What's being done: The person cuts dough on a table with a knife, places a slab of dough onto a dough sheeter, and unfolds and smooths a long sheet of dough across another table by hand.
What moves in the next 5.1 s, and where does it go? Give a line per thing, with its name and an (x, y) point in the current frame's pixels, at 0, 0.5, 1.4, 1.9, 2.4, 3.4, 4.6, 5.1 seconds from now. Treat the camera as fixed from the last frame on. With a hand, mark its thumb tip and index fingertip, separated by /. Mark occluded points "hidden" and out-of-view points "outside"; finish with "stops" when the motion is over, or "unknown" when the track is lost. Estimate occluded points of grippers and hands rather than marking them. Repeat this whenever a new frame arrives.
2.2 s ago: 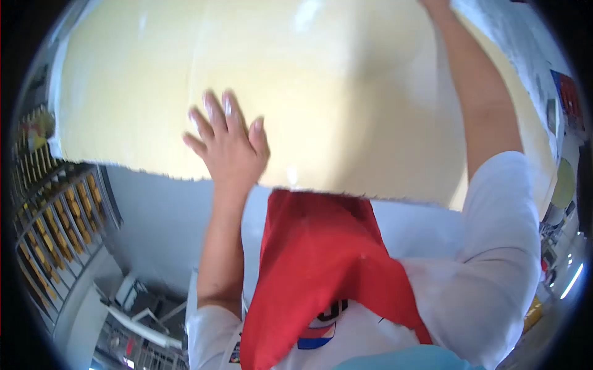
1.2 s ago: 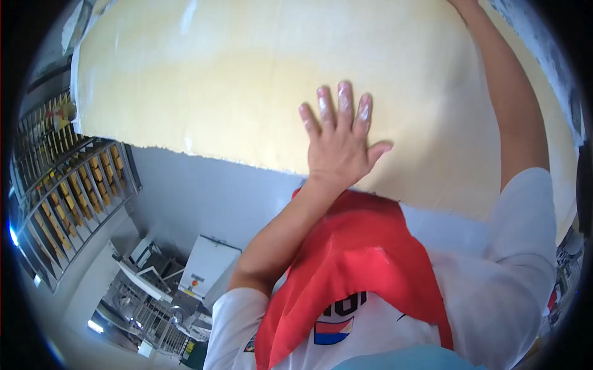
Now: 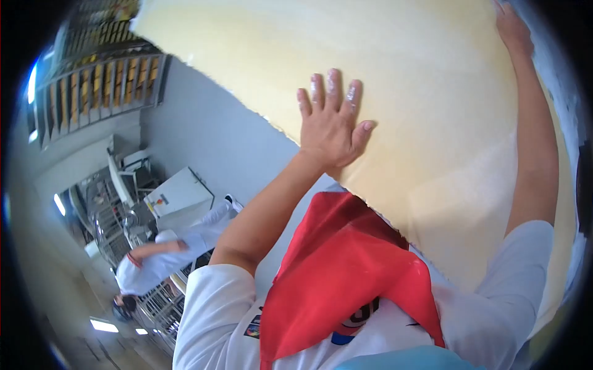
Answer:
long yellow dough sheet: (371, 79) (417, 116) (511, 195) (518, 224) (521, 243) (529, 274) (535, 296) (533, 298)
left hand: (371, 123)/(350, 83) (369, 137)/(346, 100) (462, 234)/(457, 211) (482, 254)/(478, 234) (478, 277)/(482, 259) (474, 297)/(466, 300) (487, 324)/(488, 318) (497, 333)/(498, 327)
right hand: (492, 7)/(498, 7) (552, 74)/(557, 78) (578, 178)/(579, 174) (581, 190)/(581, 187) unknown

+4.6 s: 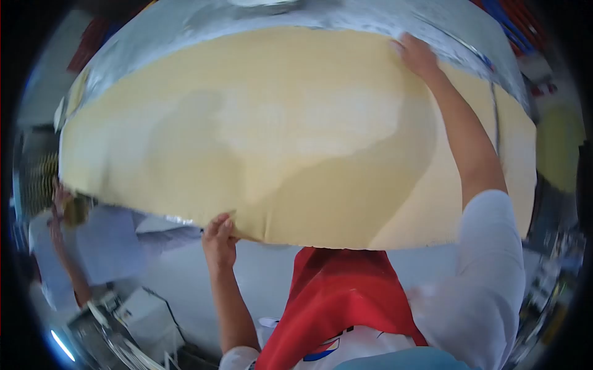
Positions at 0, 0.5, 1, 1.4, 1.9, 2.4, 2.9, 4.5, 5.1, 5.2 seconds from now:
long yellow dough sheet: (255, 125) (257, 124) (320, 136) (291, 142) (383, 163) (361, 156) (390, 150) (245, 112) stops
left hand: (228, 221)/(229, 214) (312, 225)/(311, 218) (384, 240)/(378, 234) (413, 248)/(406, 236) (486, 259)/(485, 245) (475, 248)/(476, 243) (487, 250)/(488, 247) (340, 290)/(338, 287) (353, 317)/(338, 318) (342, 310)/(325, 309)
right hand: (394, 42)/(403, 41) (400, 41)/(408, 38) (450, 68)/(451, 66) (454, 85)/(451, 79) (509, 184)/(507, 174) (484, 245)/(487, 236) (488, 245)/(486, 241) (437, 96)/(435, 82) (448, 137)/(448, 122) (447, 149)/(447, 132)

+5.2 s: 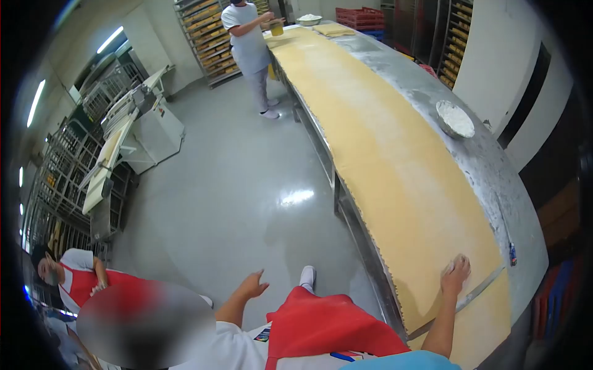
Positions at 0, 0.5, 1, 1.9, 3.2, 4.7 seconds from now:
left hand: (268, 285)/(262, 270) (300, 194)/(300, 177) (383, 186)/(389, 174) (428, 264)/(448, 255) (406, 322)/(429, 313) (441, 286)/(455, 266)
right hand: (452, 266)/(461, 257) (423, 282)/(435, 273) (454, 251)/(466, 248) (336, 356)/(337, 360) outside (204, 310)/(202, 310)

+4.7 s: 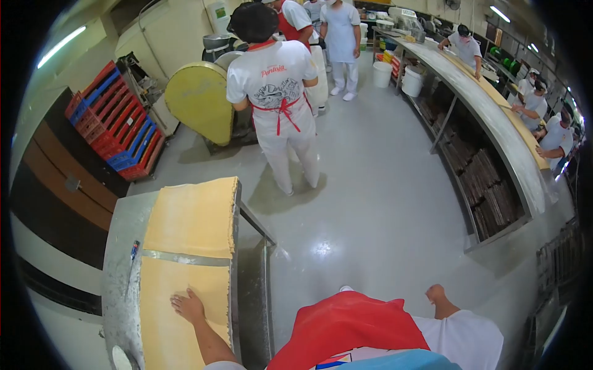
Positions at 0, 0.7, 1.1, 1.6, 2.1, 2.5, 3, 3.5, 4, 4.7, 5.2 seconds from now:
left hand: (187, 291)/(173, 297) (246, 369)/outside outside outside outside outside unknown
right hand: (430, 298)/(432, 298) (403, 228)/(399, 224) (329, 214)/(327, 209) (386, 248)/(385, 242) (386, 255)/(381, 244) (361, 260)/(356, 248) (415, 242)/(410, 236) (437, 227)/(433, 222) (445, 219)/(443, 216) (441, 218)/(437, 213) (437, 222)/(433, 217)

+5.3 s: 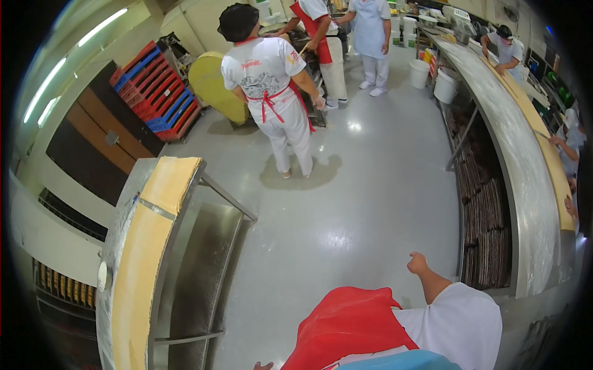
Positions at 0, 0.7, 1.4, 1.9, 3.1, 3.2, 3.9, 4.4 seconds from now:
left hand: (272, 359)/(260, 357) (269, 357)/(257, 355) (263, 362)/(251, 362) (245, 361)/(234, 359) (244, 362)/(236, 361) (243, 361)/(234, 359) (249, 357)/(240, 355) (250, 354)/(239, 354)
right hand: (412, 263)/(411, 255) (412, 267)/(411, 259) (404, 273)/(404, 270) (373, 287)/(375, 282) (362, 292)/(364, 290) (362, 292)/(365, 290) (372, 287)/(376, 284) (376, 285)/(379, 283)

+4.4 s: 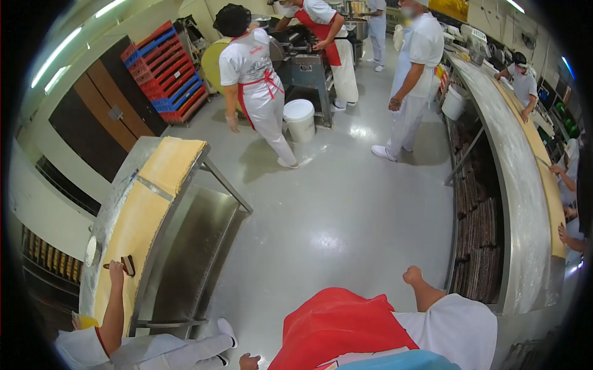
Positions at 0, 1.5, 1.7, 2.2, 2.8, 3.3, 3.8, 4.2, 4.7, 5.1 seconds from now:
left hand: (260, 356)/(245, 355) (275, 366)/(264, 357) (277, 366)/(263, 358) outside/(276, 364) outside outside outside outside outside outside
right hand: (406, 274)/(407, 273) (423, 273)/(424, 274) (423, 273)/(425, 273) (423, 275)/(425, 276) (419, 271)/(418, 266) (406, 259)/(407, 247) (415, 270)/(414, 260) stops

